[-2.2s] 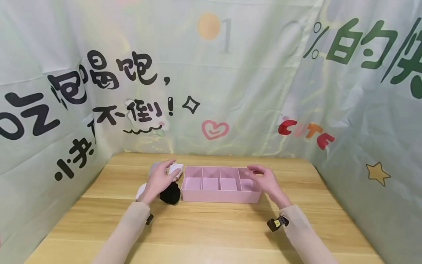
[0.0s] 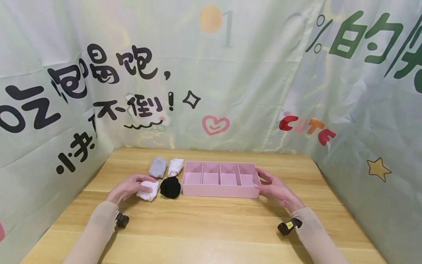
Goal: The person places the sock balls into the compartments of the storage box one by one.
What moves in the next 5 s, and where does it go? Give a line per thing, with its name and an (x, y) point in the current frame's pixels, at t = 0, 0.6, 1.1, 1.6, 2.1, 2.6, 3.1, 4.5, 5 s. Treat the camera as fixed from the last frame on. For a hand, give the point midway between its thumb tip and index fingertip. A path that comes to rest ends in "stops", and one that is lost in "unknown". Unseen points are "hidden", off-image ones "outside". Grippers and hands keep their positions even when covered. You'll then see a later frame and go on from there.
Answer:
round white sock ball: (148, 190) (147, 175) (158, 168) (174, 168) (184, 167) (190, 169) (193, 178) stops
left hand: (156, 187) (153, 171) (163, 165) (179, 165) (189, 167) (196, 168) (195, 168) (175, 177) (175, 182)

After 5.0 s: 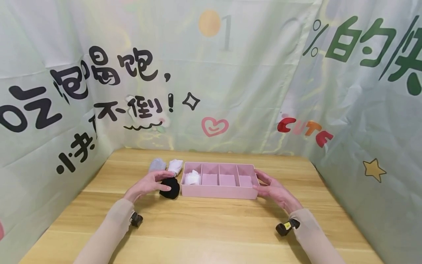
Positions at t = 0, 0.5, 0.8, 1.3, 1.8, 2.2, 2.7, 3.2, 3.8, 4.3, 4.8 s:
black sock ball: (169, 188) (169, 189) (170, 188) (169, 189) (168, 185) (168, 178) (170, 172) (177, 167) (188, 168) (196, 169) (201, 171)
left hand: (175, 182) (176, 185) (176, 185) (176, 185) (174, 181) (174, 175) (175, 167) (181, 165) (191, 165) (199, 167) (205, 168)

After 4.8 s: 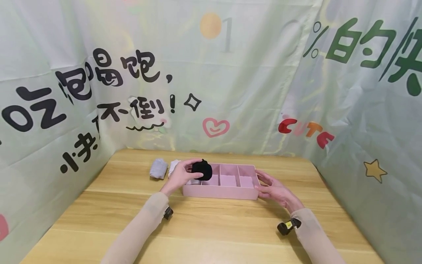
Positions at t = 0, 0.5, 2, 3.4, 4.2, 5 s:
black sock ball: (202, 171) (204, 171) (211, 179) stops
left hand: (206, 168) (209, 168) (207, 168) (171, 162) (159, 163) (164, 166)

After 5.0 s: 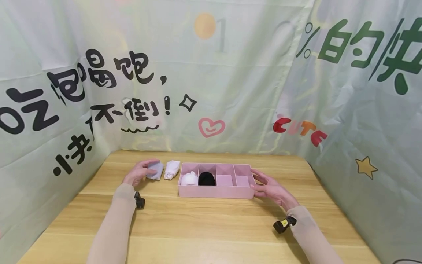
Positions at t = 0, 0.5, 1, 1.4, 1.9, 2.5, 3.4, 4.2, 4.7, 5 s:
gray sock ball: (155, 171) (156, 174) (155, 167) (161, 163) (173, 164) (188, 165) (204, 166) (215, 168) (219, 168) (220, 168)
left hand: (160, 167) (161, 168) (159, 162) (165, 160) (178, 163) (193, 163) (208, 165) (220, 167) (224, 168) (225, 167)

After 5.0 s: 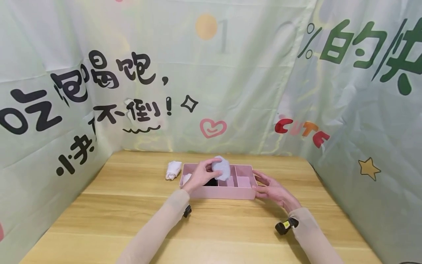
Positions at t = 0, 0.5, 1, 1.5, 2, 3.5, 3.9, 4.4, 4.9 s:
gray sock ball: (221, 169) (224, 170) (227, 179) stops
left hand: (226, 167) (229, 170) (228, 170) (223, 168) (211, 167) (176, 164) (175, 167) (178, 168) (179, 166)

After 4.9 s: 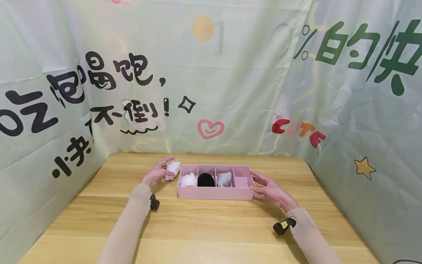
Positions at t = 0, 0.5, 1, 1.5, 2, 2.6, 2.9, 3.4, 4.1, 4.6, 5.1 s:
oblong white sock ball: (173, 171) (171, 173) (170, 164) (179, 158) (192, 160) (203, 164) (208, 166) (220, 168) (237, 169) (241, 172) (242, 173)
left hand: (177, 167) (176, 172) (174, 162) (181, 155) (195, 158) (207, 162) (212, 164) (224, 168) (241, 169) (246, 172) (247, 172)

